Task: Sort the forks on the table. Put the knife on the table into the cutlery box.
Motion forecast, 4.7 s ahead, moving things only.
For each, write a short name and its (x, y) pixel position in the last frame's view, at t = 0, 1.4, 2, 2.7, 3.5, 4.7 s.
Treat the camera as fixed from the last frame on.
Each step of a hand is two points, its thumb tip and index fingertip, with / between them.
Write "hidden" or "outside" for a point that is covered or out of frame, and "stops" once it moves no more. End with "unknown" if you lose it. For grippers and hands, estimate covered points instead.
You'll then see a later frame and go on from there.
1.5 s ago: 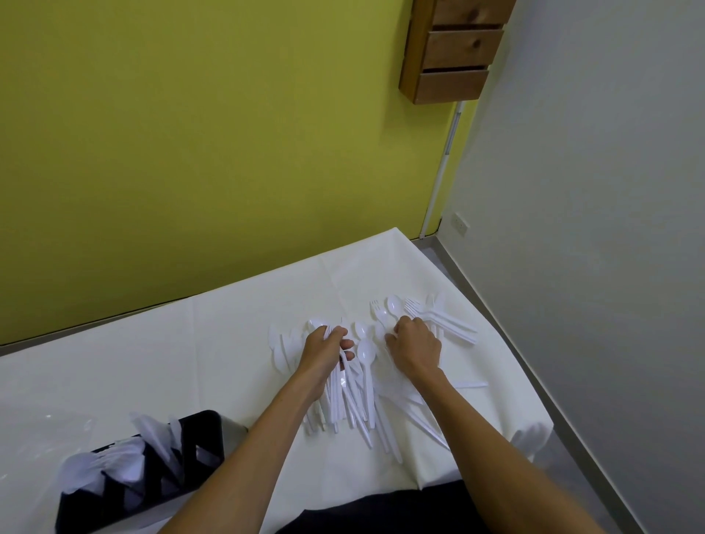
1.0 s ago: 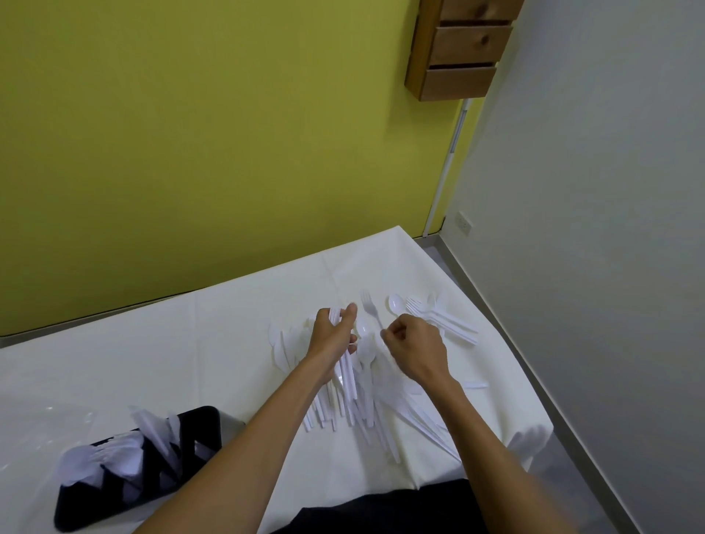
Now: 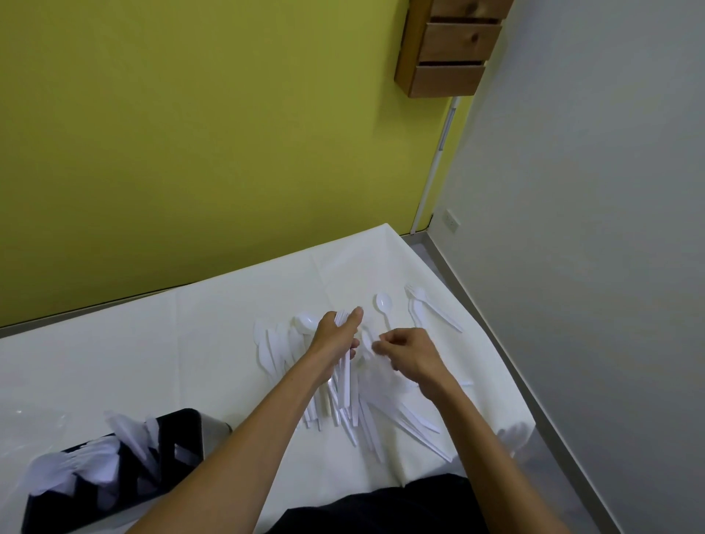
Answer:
bunch of white plastic forks: (345, 358) (336, 357) (301, 354) (49, 460) (47, 491) (95, 477)
left hand: (356, 309)/(350, 319) (345, 302)/(340, 316) (276, 310)/(285, 323) (15, 399)/(26, 413) (36, 469)/(55, 462) (204, 438)/(204, 406)
right hand: (382, 346)/(383, 352) (395, 347)/(398, 351) (331, 366)/(317, 362) (172, 405)/(164, 409) (155, 447)/(170, 435) (259, 415)/(245, 397)

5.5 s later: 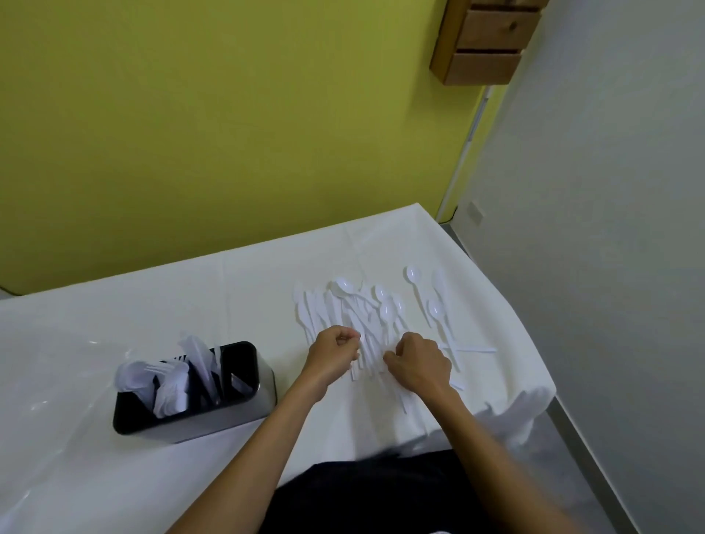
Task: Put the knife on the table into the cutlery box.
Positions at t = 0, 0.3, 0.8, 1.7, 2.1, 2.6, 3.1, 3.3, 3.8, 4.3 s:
bunch of white plastic spoons: hidden (372, 327) (361, 348) (327, 347) (327, 350) (324, 339) (336, 335) (335, 337) (345, 326) (345, 313)
left hand: (355, 340)/(358, 340) (363, 299)/(369, 312) (352, 308)/(357, 305) (311, 314)/(315, 312) (324, 294)/(324, 312) (316, 303)/(320, 300) (331, 292)/(333, 295) (326, 300)/(331, 303) (353, 271)/(341, 284) (329, 269)/(331, 274)
right hand: (393, 352)/(403, 358) (386, 347)/(389, 347) (425, 362)/(429, 353) (363, 323)/(369, 317) (363, 339)/(366, 345) (382, 305)/(380, 300) (367, 322)/(365, 320) (410, 328)/(418, 321) (369, 317)/(366, 326) (376, 310)/(376, 325)

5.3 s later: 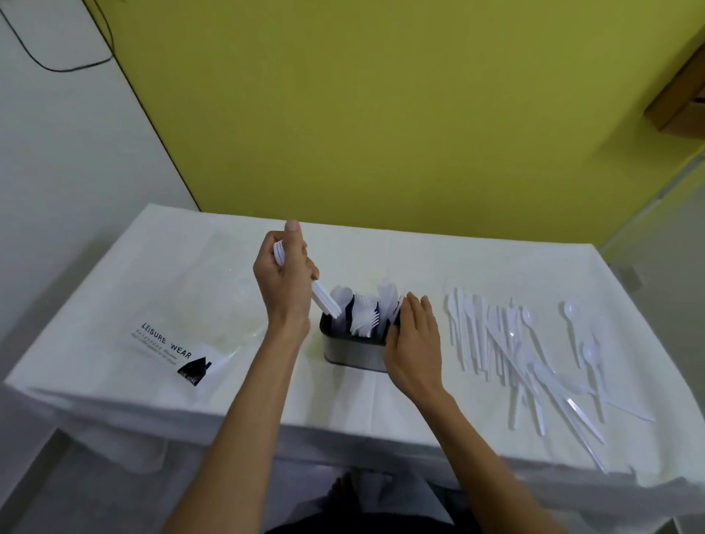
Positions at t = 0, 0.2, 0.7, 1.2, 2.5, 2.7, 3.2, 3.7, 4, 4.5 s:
bunch of white plastic spoons: (308, 282) (312, 294) (338, 306) stops
bunch of white plastic spoons: hidden hidden hidden hidden (531, 376) (530, 375) (529, 343) (479, 332) (483, 330) (497, 327)
left hand: (292, 221)/(299, 252) (310, 246)/(319, 272) (357, 289)/(323, 282) (460, 276)/(440, 252) (539, 349)/(539, 346) (536, 348)/(534, 344) (536, 310)/(529, 324) (478, 306)/(480, 295) (482, 303)/(487, 296) (516, 297)/(511, 304)
right hand: (399, 325)/(406, 301) (398, 325)/(406, 302) (397, 326)/(408, 304) (440, 321)/(426, 308) (560, 370)/(563, 377) (574, 400)/(569, 391) (551, 349)/(547, 363) (526, 365)/(532, 363) (533, 388)/(540, 382) (538, 331)/(537, 334)

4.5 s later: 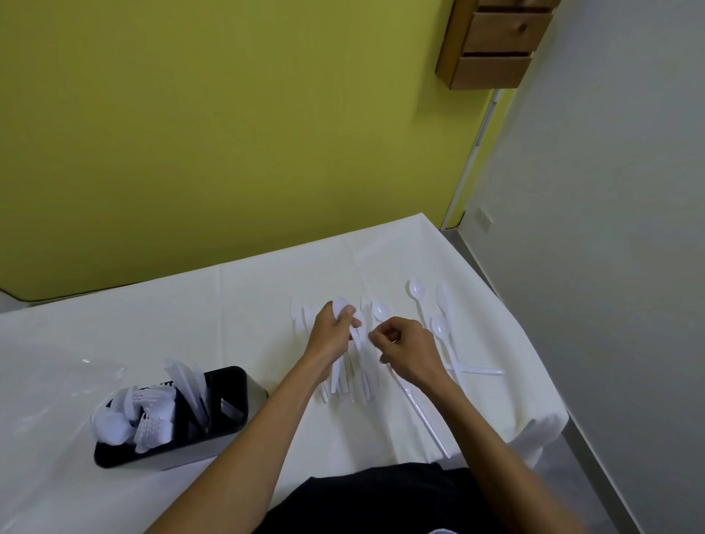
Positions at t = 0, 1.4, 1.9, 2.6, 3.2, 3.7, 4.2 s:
bunch of white plastic spoons: (342, 342) (359, 353) (354, 357) (355, 348) (343, 340) (346, 308) (233, 360)
white plastic spoon: (419, 302) (419, 302) (419, 302) (419, 302) (381, 318) hidden hidden
white plastic spoon: (446, 347) (400, 325) hidden hidden hidden hidden hidden
white plastic spoon: (471, 370) (471, 370) (449, 365) hidden hidden hidden hidden
left hand: (348, 305)/(350, 311) (377, 298)/(368, 312) (362, 318)/(366, 320) (366, 301)/(370, 304) (357, 283)/(351, 291) (334, 260)/(340, 269) (208, 297)/(213, 335)
right hand: (375, 336)/(376, 338) (411, 358)/(415, 351) (459, 370)/(455, 358) (394, 321)/(390, 330) (388, 330)/(392, 331) (395, 338)/(382, 349) (280, 372)/(268, 368)

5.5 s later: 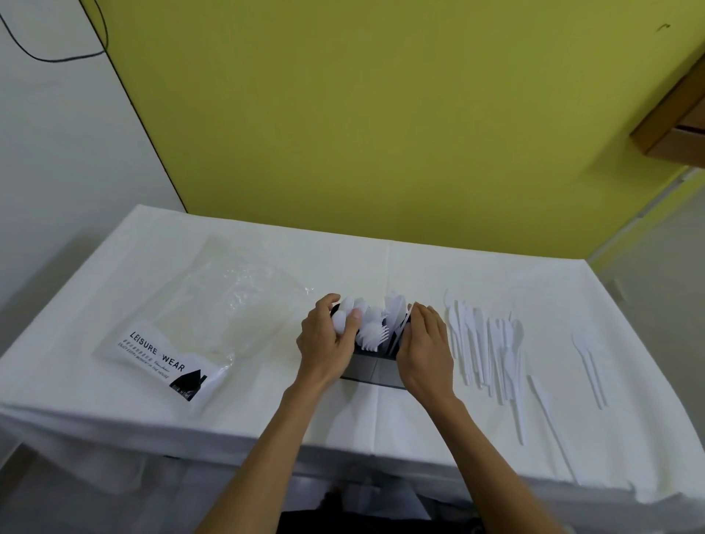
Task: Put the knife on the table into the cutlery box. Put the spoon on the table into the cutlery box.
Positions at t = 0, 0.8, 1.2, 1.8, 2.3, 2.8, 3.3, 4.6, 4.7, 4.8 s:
bunch of white plastic knives: hidden hidden hidden (512, 362) (511, 360) (470, 357) (472, 354) (464, 338) stops
left hand: (354, 310)/(338, 300) (486, 304)/(487, 296) (522, 350)/(533, 353) (514, 331)/(521, 334) (527, 315)/(507, 330) (479, 325)/(481, 325) (476, 322)/(479, 325) (471, 299)/(467, 312) (473, 299)/(467, 313) (479, 300)/(470, 317)
right hand: (410, 330)/(416, 310) (499, 364)/(501, 350) (560, 411)/(565, 412) (597, 378)/(617, 383) (538, 373)/(551, 387) (526, 404)/(546, 412) (520, 357)/(537, 370) (509, 372)/(523, 378) (512, 374)/(529, 380) (516, 372)/(536, 380)

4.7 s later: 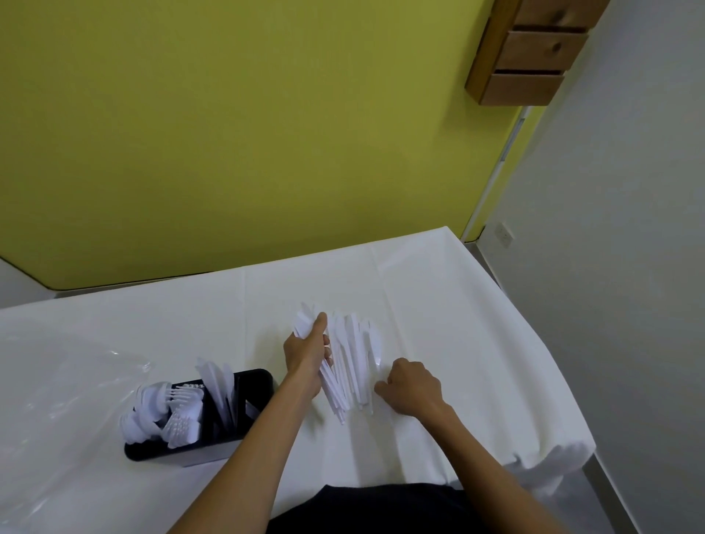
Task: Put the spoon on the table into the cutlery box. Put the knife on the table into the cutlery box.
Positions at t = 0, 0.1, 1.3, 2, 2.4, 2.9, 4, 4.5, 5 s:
bunch of white plastic knives: (324, 363) (327, 365) (363, 302) (320, 306) (168, 365) (209, 384) (211, 397) stops
left hand: (325, 317)/(324, 334) (331, 317)/(329, 337) (375, 266)/(370, 283) (333, 272)/(336, 305) (193, 320)/(203, 367) (230, 356)/(215, 386) (238, 376)/(194, 360) (225, 360)/(218, 344) (297, 330)/(293, 311)
right hand: (384, 384)/(399, 387) (385, 382)/(403, 386) (398, 321)/(383, 312) (377, 334)/(365, 318) (256, 404)/(253, 360) (242, 418)/(235, 361) (249, 422)/(241, 366) (251, 421)/(245, 365) (365, 371)/(379, 364)

